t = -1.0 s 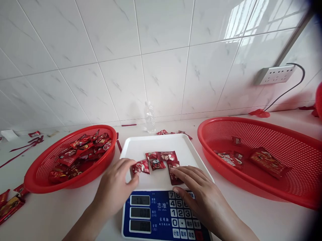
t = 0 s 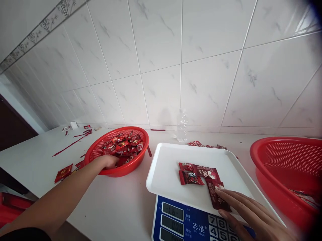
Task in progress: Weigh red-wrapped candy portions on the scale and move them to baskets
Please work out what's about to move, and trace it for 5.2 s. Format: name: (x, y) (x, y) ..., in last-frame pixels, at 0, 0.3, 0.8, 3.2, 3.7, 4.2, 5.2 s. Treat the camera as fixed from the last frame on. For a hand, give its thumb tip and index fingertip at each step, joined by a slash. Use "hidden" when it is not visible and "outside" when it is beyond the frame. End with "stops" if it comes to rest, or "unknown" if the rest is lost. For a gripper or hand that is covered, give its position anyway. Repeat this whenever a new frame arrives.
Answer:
large dark red packet with gold lettering: hidden hidden (151, 154) (199, 185) stops
left hand: (117, 171)/(118, 167) (116, 169)/(120, 166) (153, 152)/(153, 149) unknown
right hand: (223, 212)/(215, 191) (225, 213)/(215, 192) (226, 207)/(215, 193) (228, 208)/(216, 192) (228, 208)/(216, 192) (229, 208)/(216, 192) (225, 204)/(214, 191)

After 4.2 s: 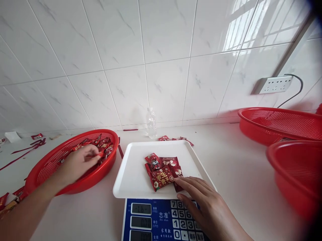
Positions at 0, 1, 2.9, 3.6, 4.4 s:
dark red rectangular packet: (178, 179) (178, 179) (183, 172) hidden hidden
large dark red packet with gold lettering: (162, 177) (162, 177) (162, 177) (162, 177) (222, 151)
orange-red candy with gold lettering: hidden (143, 177) (158, 185) stops
right hand: (182, 191)/(173, 180) (180, 188)/(173, 179) (185, 178)/(178, 169) (219, 161)/(216, 152) (219, 157)/(217, 147)

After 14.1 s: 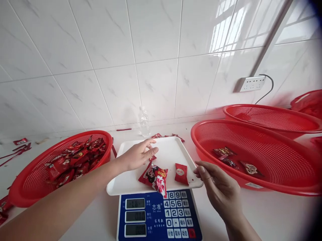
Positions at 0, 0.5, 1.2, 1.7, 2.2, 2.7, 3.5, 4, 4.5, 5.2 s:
large red and white cartoon packet: (154, 177) (159, 171) (157, 172) (151, 173) (151, 173) (151, 173) (151, 173) (151, 173) (155, 170) (156, 170)
red packet with round emblem: (181, 173) (181, 173) (181, 173) (181, 173) (181, 173) (181, 173) (175, 165) (173, 161) (165, 162) (165, 162)
small red candy: (152, 158) (151, 155) (149, 151) (149, 152) (168, 162) (153, 150) hidden hidden hidden hidden
left hand: (158, 148)/(157, 143) (160, 169)/(158, 154) (159, 178)/(160, 172) (149, 152)/(148, 150) (177, 174)/(176, 168) (157, 151)/(156, 153) (177, 167)/(174, 160) (172, 154)/(167, 161) (166, 172)/(163, 150) (171, 176)/(166, 160)
right hand: (199, 169)/(194, 164) (180, 180)/(174, 170) (176, 185)/(173, 173) (178, 182)/(173, 171) (181, 179)/(178, 175) (178, 181)/(172, 169) (182, 176)/(184, 173) (189, 180)/(185, 185) (186, 174)/(182, 175) (185, 176)/(182, 176)

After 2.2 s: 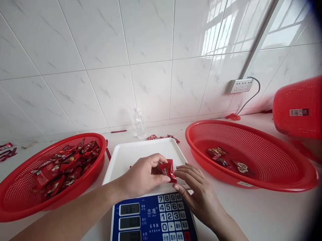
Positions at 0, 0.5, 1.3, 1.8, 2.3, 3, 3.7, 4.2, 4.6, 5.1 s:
large red and white cartoon packet: (144, 178) (144, 178) (144, 178) (144, 178) (150, 174) (150, 173) (144, 172) stops
red packet with round emblem: (169, 169) (169, 169) (170, 168) (167, 163) (160, 163) stops
small red candy: (162, 165) (148, 153) hidden hidden hidden hidden (150, 154) stops
left hand: (171, 177)/(171, 171) (152, 153)/(151, 156) (171, 169)/(169, 163) (166, 157)/(161, 164) (161, 175)/(157, 152) (166, 179)/(161, 162) (86, 179)/(94, 168) unknown
right hand: (176, 182)/(172, 178) (173, 184)/(167, 172) (177, 178)/(178, 175) (183, 183)/(179, 189) (180, 177)/(176, 178) (180, 179)/(177, 179) (178, 181)/(176, 178) (177, 182)/(176, 180) stops

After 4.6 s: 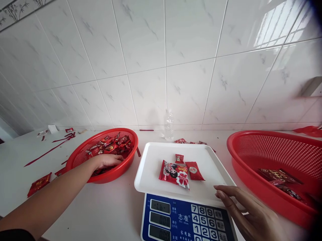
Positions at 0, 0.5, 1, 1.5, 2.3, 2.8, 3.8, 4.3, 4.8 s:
large red and white cartoon packet: (175, 173) (175, 173) (175, 173) (175, 173) (177, 169) (181, 170) (177, 166) stops
orange-red candy with gold lettering: hidden (117, 152) (170, 160) (179, 182) (170, 174) (170, 176) (171, 180) stops
large red packet with pale lettering: hidden (124, 145) (186, 164) (199, 183) (199, 181) (198, 181) (198, 183) stops
left hand: (125, 166)/(125, 165) (126, 150)/(125, 144) (182, 173)/(184, 158) (190, 174)/(191, 168) (179, 179)/(185, 166) (206, 188)/(198, 161) (150, 143)/(149, 144) unknown
right hand: (219, 196)/(216, 193) (221, 196)/(216, 194) (223, 194)/(217, 189) (206, 204)/(201, 188) (212, 196)/(204, 181) (208, 204)/(199, 190) (223, 193)/(213, 185) (223, 193)/(216, 186) (222, 196)/(216, 189)

